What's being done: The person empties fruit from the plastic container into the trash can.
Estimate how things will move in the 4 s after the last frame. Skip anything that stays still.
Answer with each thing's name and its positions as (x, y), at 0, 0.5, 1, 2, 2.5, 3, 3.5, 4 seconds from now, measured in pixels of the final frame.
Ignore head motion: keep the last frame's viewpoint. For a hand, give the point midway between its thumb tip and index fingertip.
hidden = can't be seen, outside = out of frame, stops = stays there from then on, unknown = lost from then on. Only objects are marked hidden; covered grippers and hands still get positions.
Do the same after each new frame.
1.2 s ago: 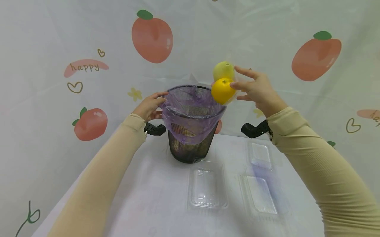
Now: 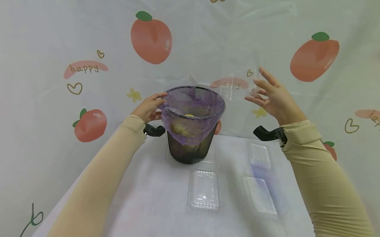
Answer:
clear plastic clamshell container: (252, 86) (255, 90) (251, 109) (233, 145) (228, 147) stops
right hand: (256, 72) (267, 87) (265, 108) (243, 137) (239, 142) (237, 143) (239, 146) (240, 150)

